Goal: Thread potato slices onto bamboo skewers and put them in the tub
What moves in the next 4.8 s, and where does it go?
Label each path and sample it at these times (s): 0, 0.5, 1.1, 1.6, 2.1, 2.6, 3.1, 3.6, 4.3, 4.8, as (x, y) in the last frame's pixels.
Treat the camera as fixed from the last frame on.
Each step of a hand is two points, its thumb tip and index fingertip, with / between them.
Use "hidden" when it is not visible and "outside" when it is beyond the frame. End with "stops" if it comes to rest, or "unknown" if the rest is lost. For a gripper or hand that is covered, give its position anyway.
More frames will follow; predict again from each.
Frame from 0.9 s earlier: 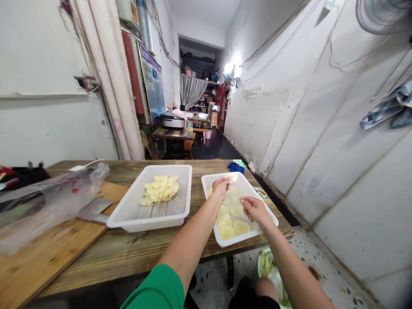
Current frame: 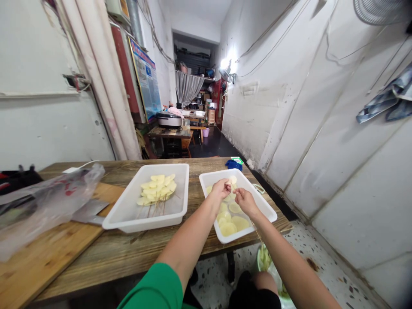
bamboo skewer: (247, 212) (243, 209) (241, 204) (243, 202) (251, 202) (245, 195) (242, 198) (242, 199) (245, 200) (247, 200)
potato slice: (232, 180) (233, 178) (229, 177) (234, 180) (247, 181) (243, 190) (247, 204) stops
left hand: (229, 179)/(227, 180) (230, 176)/(229, 176) (227, 177)/(227, 176) (233, 181)/(232, 180) (236, 215)/(234, 205) (231, 182)/(230, 181) (223, 174)/(221, 174) (225, 173)/(224, 174) (227, 177)/(226, 176) (228, 178)/(227, 176)
right hand: (237, 192)/(232, 193) (235, 192)/(235, 196) (237, 193)/(235, 198) (239, 192)/(237, 197) (247, 188)/(244, 191) (248, 196)/(246, 200) (252, 210)/(250, 216) (252, 210)/(250, 217) (252, 208)/(248, 210) (254, 209)/(250, 212)

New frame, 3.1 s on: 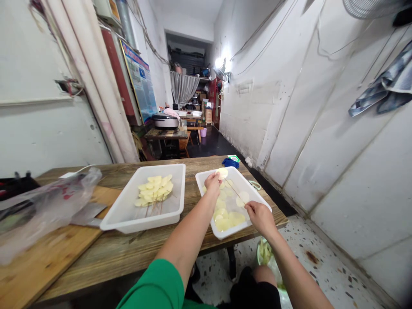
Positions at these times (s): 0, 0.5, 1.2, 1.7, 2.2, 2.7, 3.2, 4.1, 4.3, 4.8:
bamboo skewer: (238, 195) (238, 195) (240, 196) (242, 196) (243, 196) (249, 192) (249, 197) (244, 198) stops
potato slice: (242, 200) (242, 199) (243, 197) (243, 197) (242, 192) (249, 185) (247, 187) (248, 203) stops
potato slice: (222, 173) (223, 173) (225, 176) (227, 175) (231, 176) (244, 173) (242, 175) (237, 191) stops
left hand: (219, 173)/(217, 172) (221, 171)/(220, 172) (223, 175)/(221, 174) (223, 176)/(222, 174) (228, 176)/(227, 176) (231, 193)/(230, 189) (229, 206)/(226, 197) (226, 175)/(226, 175) stops
right hand: (247, 205)/(245, 212) (247, 206)/(245, 212) (247, 203)/(243, 206) (248, 204)/(245, 208) (247, 199)/(243, 203) (250, 193)/(247, 196) (249, 195)/(246, 198) (254, 210)/(251, 216) stops

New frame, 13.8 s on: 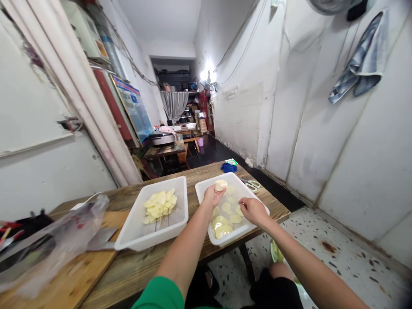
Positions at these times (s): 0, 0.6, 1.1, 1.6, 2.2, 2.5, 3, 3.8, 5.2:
bamboo skewer: (238, 203) (232, 197) (232, 202) (232, 202) (234, 202) (235, 202) (234, 203) (239, 203) (254, 193)
potato slice: (221, 185) (219, 182) (215, 179) (215, 180) (219, 180) (219, 181) (218, 182) (228, 183) (253, 179)
left hand: (217, 185)/(220, 182) (216, 182)/(216, 182) (214, 181)/(212, 182) (215, 180)/(213, 181) (219, 180)/(218, 181) (218, 181)/(217, 182) (216, 182)/(216, 182) (221, 179)/(226, 182) (239, 198)/(238, 198)
right hand: (243, 205)/(239, 205) (236, 201)/(231, 196) (239, 208)/(234, 205) (239, 209)/(234, 205) (239, 207)/(235, 204) (239, 208)/(234, 203) (240, 208)/(235, 205) (239, 202)/(235, 204) (249, 190)/(245, 191)

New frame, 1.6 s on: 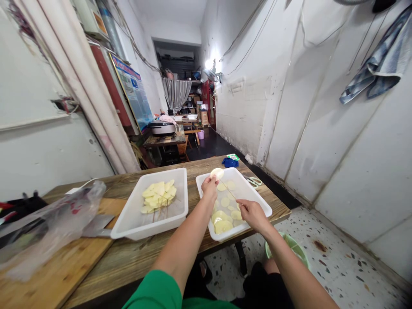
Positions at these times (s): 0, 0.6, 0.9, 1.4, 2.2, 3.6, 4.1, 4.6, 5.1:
bamboo skewer: (234, 197) (235, 198) (236, 198) (236, 198) (241, 199) (257, 190) (253, 192) (250, 193) (232, 195)
potato slice: (217, 174) (221, 174) (221, 176) (220, 176) (230, 178) (258, 176) (254, 177) (250, 178) (226, 189)
left hand: (216, 174)/(215, 175) (221, 174)/(220, 175) (219, 175)/(218, 176) (217, 176)/(217, 176) (223, 174)/(228, 176) (241, 194)/(240, 193) unknown
right hand: (241, 205)/(235, 201) (241, 204)/(236, 199) (241, 204)/(236, 199) (242, 204)/(236, 200) (241, 198)/(236, 200) (252, 187)/(247, 188) unknown

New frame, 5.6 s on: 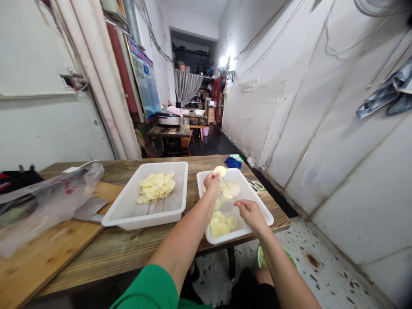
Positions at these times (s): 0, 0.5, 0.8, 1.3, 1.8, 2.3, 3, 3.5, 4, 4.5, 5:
bamboo skewer: (233, 196) (238, 196) (234, 197) (232, 199) (231, 197) (232, 198) (233, 199) (233, 197) (236, 196) (248, 194) (249, 194)
potato slice: (230, 191) (235, 189) (232, 189) (229, 190) (228, 190) (228, 189) (229, 190) (230, 190) (232, 189) (247, 183) (248, 184)
potato slice: (220, 172) (229, 175) (224, 174) (222, 177) (221, 178) (221, 179) (221, 178) (225, 179) (229, 179) (245, 173) (247, 174)
right hand: (238, 203)/(232, 205) (239, 201)/(233, 203) (238, 202)/(232, 204) (236, 203)/(231, 205) (236, 204)/(230, 203) (236, 205)/(230, 203) (236, 203)/(231, 204) (237, 202)/(232, 203) (237, 200)/(233, 201) (246, 194)/(243, 196) (247, 195)/(244, 197)

